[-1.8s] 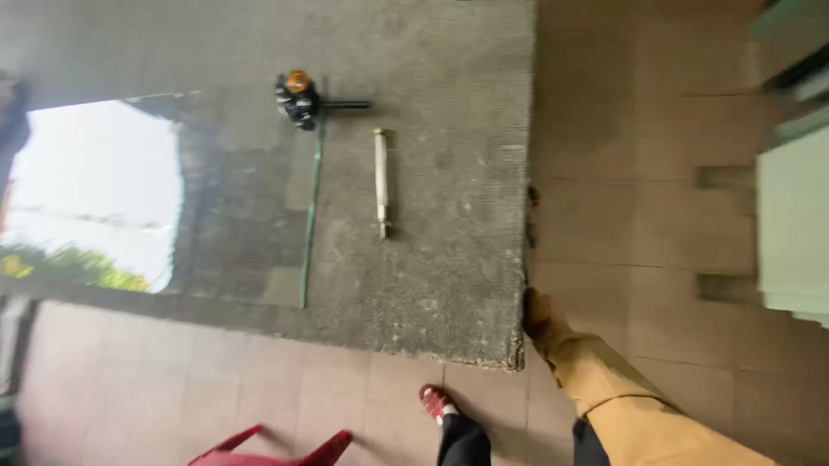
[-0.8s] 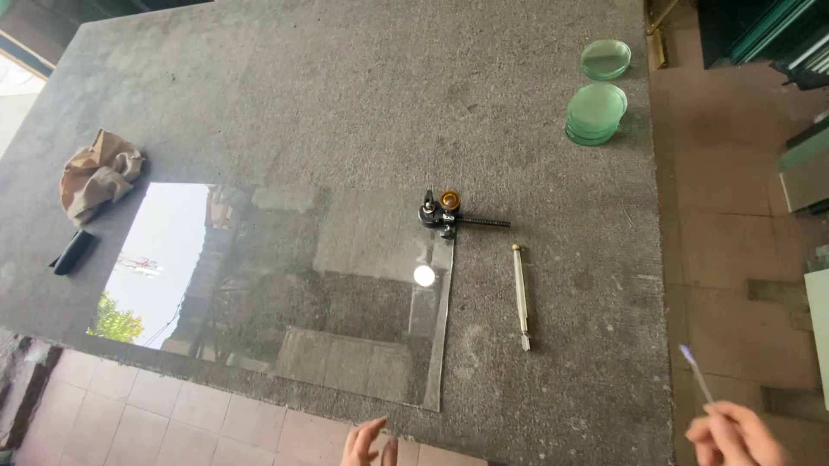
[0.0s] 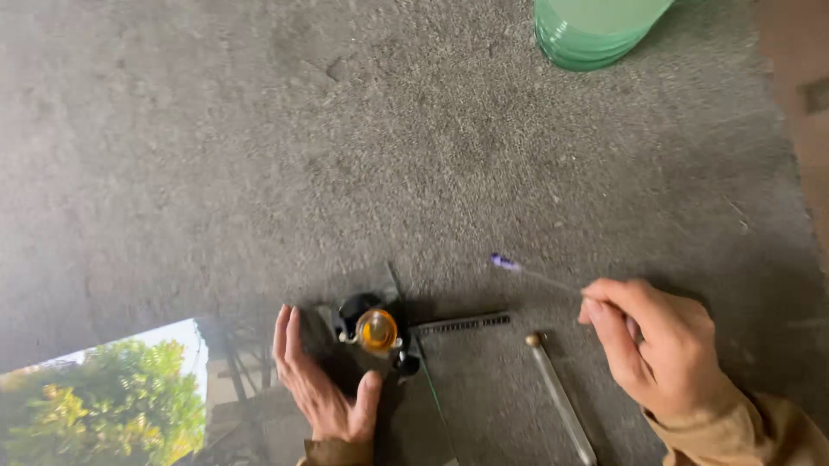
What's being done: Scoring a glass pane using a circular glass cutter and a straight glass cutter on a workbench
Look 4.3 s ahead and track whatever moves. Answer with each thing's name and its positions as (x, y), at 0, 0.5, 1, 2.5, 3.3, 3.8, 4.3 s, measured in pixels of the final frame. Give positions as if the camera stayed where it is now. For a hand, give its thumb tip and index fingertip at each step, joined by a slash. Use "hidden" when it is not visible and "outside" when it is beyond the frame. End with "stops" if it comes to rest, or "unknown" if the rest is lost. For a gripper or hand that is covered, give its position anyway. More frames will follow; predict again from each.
purple-tipped oil swab: (538, 276) (534, 294) (531, 310) (375, 295) (453, 357) (328, 335) (304, 329)

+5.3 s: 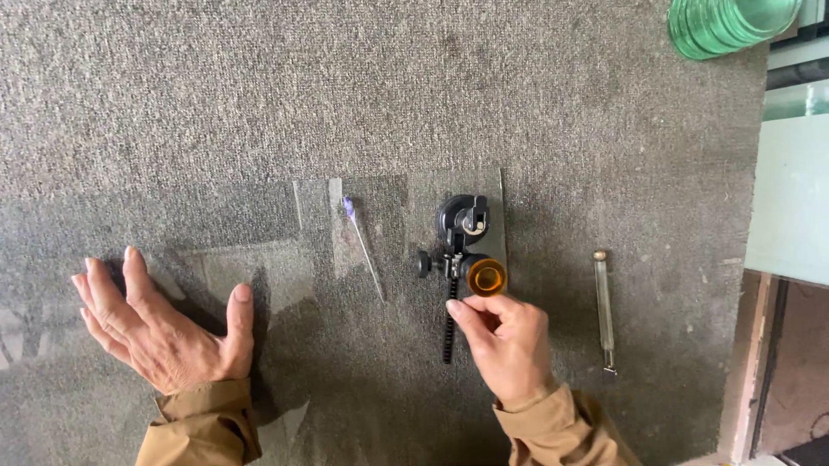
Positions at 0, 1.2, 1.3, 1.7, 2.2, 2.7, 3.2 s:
black circular glass cutter with orange knob: (462, 256) (454, 235) (446, 246) (470, 187) (522, 194) (524, 213) (514, 226)
left hand: (248, 289)/(129, 253) (354, 339)/(326, 253) (344, 324)/(315, 244) (348, 321)/(325, 245) (361, 331)/(340, 250) (366, 332)/(339, 245) (366, 331)/(332, 242)
right hand: (452, 305)/(456, 313) (421, 289)/(444, 297) (387, 274)/(421, 283) (431, 160)/(458, 128) (545, 161)/(590, 108) (566, 218)/(605, 183) (552, 250)/(590, 220)

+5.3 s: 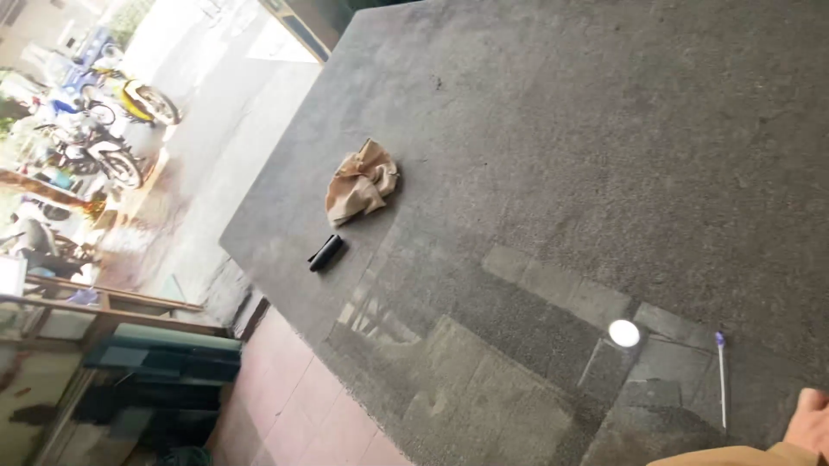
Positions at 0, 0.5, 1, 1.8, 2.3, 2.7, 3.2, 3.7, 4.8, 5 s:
black circular glass cutter with orange knob: hidden (490, 201) (387, 195) (387, 195) (386, 192) (414, 204) (518, 390) (517, 378) (521, 360) (513, 346)
straight glass cutter with brass end: hidden (658, 410) (543, 341) (585, 313) (629, 321) stops
left hand: outside (494, 226)/(474, 210) (363, 243)/(311, 218) (363, 353)/(308, 325) (386, 219)/(357, 196) (395, 232)/(395, 206) (487, 403)/(495, 356) (500, 390)/(483, 344) (493, 363)/(481, 338) (493, 359)/(481, 335)
right hand: (804, 390)/(810, 394) (669, 440)/(684, 441) (556, 367)/(562, 353) (596, 333)/(602, 326) (571, 300)/(578, 287) (442, 214)/(441, 192) (557, 393)/(564, 380) (564, 379)/(560, 370) (583, 335)/(587, 318) (547, 292)/(544, 273)

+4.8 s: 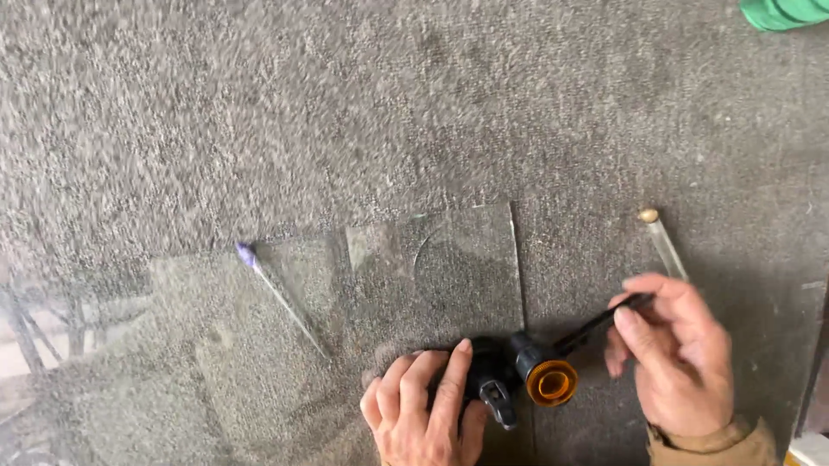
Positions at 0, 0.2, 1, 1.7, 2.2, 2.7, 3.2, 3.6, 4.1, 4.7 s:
black circular glass cutter with orange knob: (525, 370) (516, 363) (550, 335) (543, 357) (545, 377) (524, 382) (540, 375) (552, 377) (514, 358) (549, 359)
left hand: (484, 392)/(462, 342) (484, 395)/(462, 345) (510, 342)/(513, 317) (498, 347)/(502, 329) (504, 383)/(481, 339) (454, 368)/(449, 350) (479, 341)/(483, 325) (521, 389)/(493, 323) (505, 370)/(491, 318) (448, 422)/(394, 405)
right hand: (623, 317)/(628, 286) (574, 264)/(570, 227) (582, 246)/(574, 207) (606, 291)/(609, 261) (634, 353)/(634, 337) (624, 374)/(628, 361) (633, 363)/(636, 336) (583, 418)/(578, 379) (510, 396)/(532, 377) (485, 316)/(505, 314)

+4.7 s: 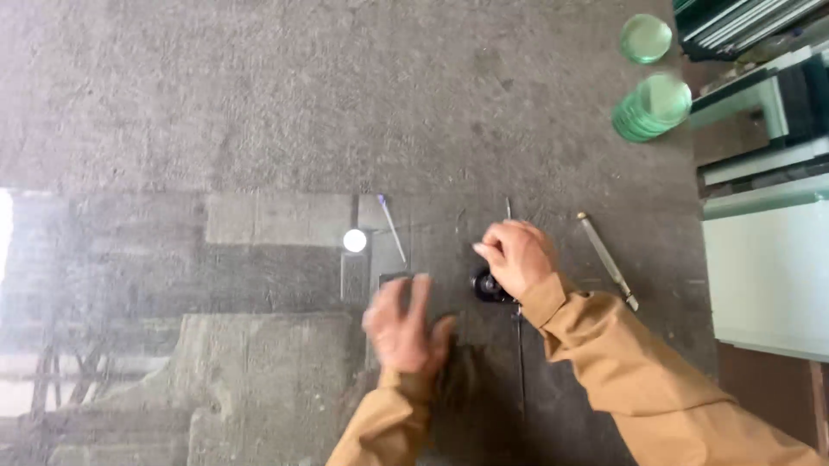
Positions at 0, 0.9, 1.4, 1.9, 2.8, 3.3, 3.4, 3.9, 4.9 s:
black circular glass cutter with orange knob: (499, 285) (499, 285) (499, 285) (499, 285) (499, 285) (499, 285) (499, 285) (499, 285) (521, 292)
purple-tipped oil swab: (392, 229) (491, 345) (517, 328) (505, 330) (489, 299) (522, 263) (539, 271) (525, 234) (514, 217)
left hand: (450, 321)/(424, 277) (346, 324)/(296, 302) (346, 325)/(299, 301) (343, 324)/(297, 302) (347, 323)/(298, 302) (352, 329)/(304, 303) (353, 324)/(304, 302) (364, 306)/(309, 301) (372, 298)/(319, 292)
right hand: (477, 248)/(488, 250) (505, 376)/(502, 380) (522, 352)/(517, 353) (522, 363)/(521, 373) (507, 324)/(499, 330) (552, 257)/(545, 259) (562, 268)/(552, 268) (558, 233)/(549, 238) (562, 292)/(574, 290)

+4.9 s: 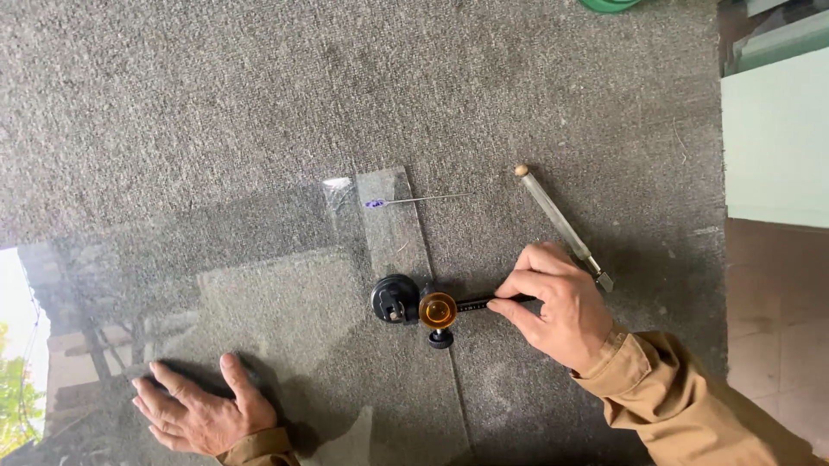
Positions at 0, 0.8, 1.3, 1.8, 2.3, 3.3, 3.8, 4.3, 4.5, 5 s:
black circular glass cutter with orange knob: (431, 308) (385, 326) (322, 394) (348, 354) (417, 257) (428, 304) (422, 311) (408, 314) (411, 313) (432, 307)
left hand: (229, 356)/(151, 368) (220, 364)/(141, 375) (216, 372)/(132, 383) (216, 372)/(132, 381) (211, 374)/(130, 382) (216, 370)/(127, 382) (222, 375)/(130, 384) (413, 320)/(386, 271) (407, 323)/(388, 274) (418, 333)/(399, 296)
right hand: (486, 304)/(503, 300) (367, 389)/(375, 398) (338, 396)/(307, 354) (350, 357)/(306, 294) (425, 216)/(459, 158) (456, 304)/(523, 290) (481, 311)/(519, 291) (375, 317)/(382, 294) (380, 313)/(388, 287) (430, 212)/(430, 203)

